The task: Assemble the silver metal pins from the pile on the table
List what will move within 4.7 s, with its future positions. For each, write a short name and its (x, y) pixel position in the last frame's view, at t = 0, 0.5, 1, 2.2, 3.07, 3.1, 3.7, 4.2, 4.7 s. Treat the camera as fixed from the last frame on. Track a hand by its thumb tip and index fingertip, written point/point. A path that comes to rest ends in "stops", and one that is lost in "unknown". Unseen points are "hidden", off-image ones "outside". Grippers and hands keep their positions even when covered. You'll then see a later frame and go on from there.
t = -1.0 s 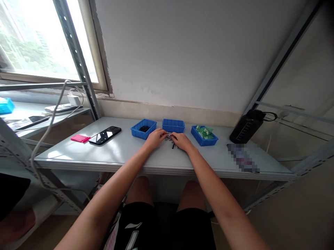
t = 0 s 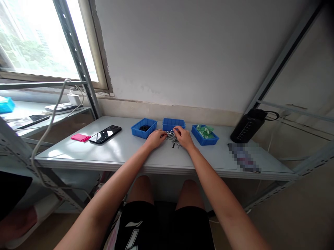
right hand: (174, 130)/(172, 131) (173, 132)/(171, 132) (174, 132)/(172, 132) (170, 135)/(168, 135) (172, 136)/(169, 137) (171, 136)/(169, 137) (174, 133)/(172, 134) (172, 133)/(170, 134) (172, 133)/(171, 130)

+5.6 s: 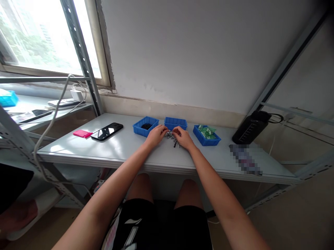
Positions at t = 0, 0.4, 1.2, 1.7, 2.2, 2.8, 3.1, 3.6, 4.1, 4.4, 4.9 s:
left hand: (168, 131)/(168, 132) (167, 132)/(166, 134) (168, 138)/(167, 139) (168, 133)/(167, 133) (167, 135)/(168, 136) (168, 135)/(168, 136) (170, 133)/(170, 133) (171, 134)/(172, 133) (170, 135)/(171, 134) (169, 134)/(170, 133) (168, 132)/(169, 133)
right hand: (174, 133)/(171, 133) (177, 132)/(174, 132) (182, 129)/(180, 127) (175, 134)/(172, 130) (174, 133)/(171, 133) (174, 133)/(171, 132) (174, 134)/(172, 135) (172, 135)/(170, 136) (172, 134)/(170, 134) stops

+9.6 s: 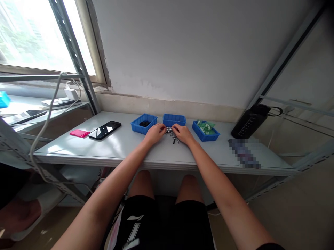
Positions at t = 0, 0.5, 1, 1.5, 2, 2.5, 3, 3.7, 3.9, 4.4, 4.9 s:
silver metal pin: (169, 128) (169, 127) (168, 128) (176, 122) (181, 119) (189, 120) (188, 120) (186, 119) (182, 121) (181, 122) hidden
right hand: (173, 128)/(171, 129) (172, 129)/(170, 126) (171, 131)/(169, 131) (178, 127)/(176, 124) (182, 126)/(182, 119) (192, 123)/(189, 120) unknown

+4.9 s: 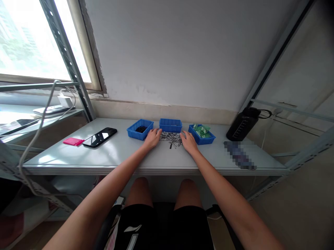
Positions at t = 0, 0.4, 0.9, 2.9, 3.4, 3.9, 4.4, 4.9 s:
left hand: (161, 130)/(160, 130) (163, 125)/(164, 130) (164, 130)/(163, 127) (167, 146)/(166, 144) (163, 146)/(162, 145) (161, 144)/(163, 142) (163, 138)/(165, 138) (166, 140)/(167, 139)
right hand: (181, 133)/(182, 131) (173, 131)/(175, 129) (168, 136)/(173, 131) (179, 135)/(180, 133) (179, 136)/(180, 133) (179, 136)/(180, 134) (171, 140)/(168, 136) (170, 140)/(167, 139)

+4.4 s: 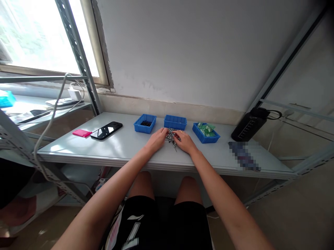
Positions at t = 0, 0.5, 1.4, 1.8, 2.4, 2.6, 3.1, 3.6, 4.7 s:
left hand: (166, 135)/(168, 135) (170, 137)/(171, 136) (167, 125)/(168, 125) (169, 128)/(170, 128) (170, 129)/(171, 132) stops
right hand: (175, 137)/(172, 133) (173, 136)/(170, 135) (170, 126)/(170, 126) (171, 130)/(172, 131) stops

